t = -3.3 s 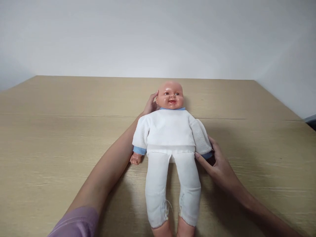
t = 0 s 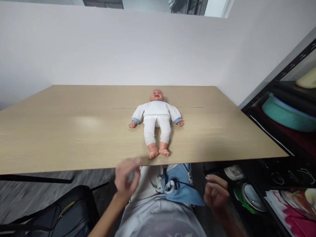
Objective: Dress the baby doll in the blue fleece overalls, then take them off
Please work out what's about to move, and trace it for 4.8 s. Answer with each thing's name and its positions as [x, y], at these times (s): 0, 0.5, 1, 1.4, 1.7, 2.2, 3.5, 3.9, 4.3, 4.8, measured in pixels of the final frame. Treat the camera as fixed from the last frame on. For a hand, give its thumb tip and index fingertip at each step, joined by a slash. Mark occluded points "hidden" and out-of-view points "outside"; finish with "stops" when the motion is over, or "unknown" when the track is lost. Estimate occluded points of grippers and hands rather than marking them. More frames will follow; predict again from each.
blue fleece overalls: [179, 186] [181, 187] [181, 190] [163, 164] [155, 127] [143, 105] [154, 111] [155, 109] stops
left hand: [140, 167]/[142, 160] [178, 177]/[174, 167] [168, 197]/[161, 196] [150, 156]/[150, 129] [148, 125]/[143, 118] [150, 88]/[149, 84] [156, 102]/[156, 97] [152, 98]/[150, 94] [153, 92]/[153, 91] [154, 93]/[154, 95]
right hand: [204, 180]/[207, 180] [192, 183]/[190, 187] [193, 186]/[192, 185] [181, 171]/[191, 172] [162, 123]/[169, 119] [162, 94]/[160, 72] [167, 86]/[167, 95] [166, 103]/[163, 101] [166, 117]/[157, 107] [163, 118]/[156, 112]

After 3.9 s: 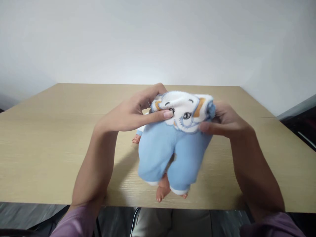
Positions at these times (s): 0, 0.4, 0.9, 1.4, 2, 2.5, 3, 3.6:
blue fleece overalls: [176, 140] [173, 137] [176, 135] [181, 134] [181, 132] [182, 133] [185, 131] [174, 178]
left hand: [173, 122]/[167, 110] [177, 113]/[173, 106] [176, 115]/[174, 112] [172, 123]/[167, 117] [170, 127]/[166, 120] unknown
right hand: [197, 131]/[188, 122] [189, 147]/[174, 125] [186, 148]/[173, 135] [189, 145]/[172, 131] [201, 165]/[182, 151] [198, 163]/[174, 142] [192, 154]/[180, 138] [174, 181]/[175, 180]

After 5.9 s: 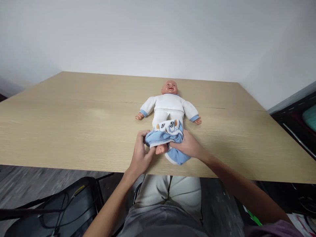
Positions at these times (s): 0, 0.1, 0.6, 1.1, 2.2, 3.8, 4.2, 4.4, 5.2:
blue fleece overalls: [167, 139] [167, 136] [171, 136] [175, 137] [176, 139] [177, 134] [178, 133] [179, 137] [177, 153]
left hand: [155, 144]/[152, 135] [154, 139]/[152, 132] [155, 141]/[154, 133] [167, 124]/[168, 122] [179, 134]/[180, 132] [175, 143]/[182, 139] [182, 142]/[191, 134] [181, 142]/[187, 134] [176, 149]/[181, 140]

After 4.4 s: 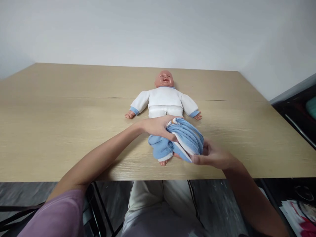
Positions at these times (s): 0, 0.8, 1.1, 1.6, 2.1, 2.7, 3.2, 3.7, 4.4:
baby doll in white top: [165, 105] [165, 105] [165, 106] [165, 106] [165, 106] [165, 106] [165, 106] [165, 108] [163, 112]
blue fleece overalls: [178, 138] [176, 156] [177, 155] [176, 153] [175, 140] [170, 139] [169, 135] [166, 125] [163, 130]
left hand: [180, 145]/[187, 134] [175, 153]/[179, 140] [173, 154]/[178, 136] [174, 154]/[178, 137] [173, 144]/[175, 134] [159, 132]/[155, 127] [155, 126]/[152, 125] [157, 103]/[153, 104] [149, 110]/[147, 113]
right hand: [188, 160]/[182, 150] [176, 163]/[180, 150] [183, 162]/[187, 158] [186, 159]/[185, 153] [188, 145]/[188, 138] [184, 130]/[187, 131] [182, 118]/[179, 120] [180, 104]/[182, 109] [179, 111]/[181, 115]

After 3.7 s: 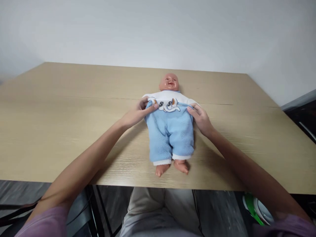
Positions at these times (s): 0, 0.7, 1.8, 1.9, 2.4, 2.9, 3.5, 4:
left hand: [162, 106]/[158, 107] [153, 113]/[151, 116] [151, 114]/[153, 116] [151, 115]/[153, 118] [151, 120]/[153, 119] [150, 112]/[152, 114] [151, 109]/[150, 111] [151, 107]/[148, 112]
right hand: [186, 108]/[187, 112] [185, 115]/[186, 119] [184, 112]/[180, 110] [184, 113]/[180, 111] [186, 122]/[183, 126] [187, 112]/[181, 114] [188, 112]/[191, 119] [184, 113]/[188, 119]

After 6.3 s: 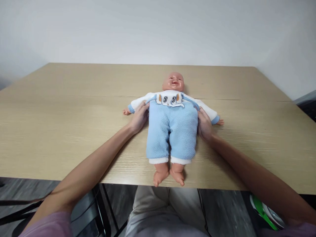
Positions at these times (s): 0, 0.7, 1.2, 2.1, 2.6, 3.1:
blue fleece overalls: [172, 126] [173, 131] [172, 134] [171, 134] [172, 132] [171, 130]
left hand: [153, 102]/[153, 104] [152, 108]/[151, 105] [152, 109]/[154, 106] [151, 114]/[151, 109] [146, 101]/[146, 104] [146, 100]/[145, 104]
right hand: [193, 108]/[191, 108] [185, 87]/[185, 86] [149, 105]/[144, 103] [159, 96]/[150, 90] [150, 94]/[152, 95] [156, 101]/[161, 99]

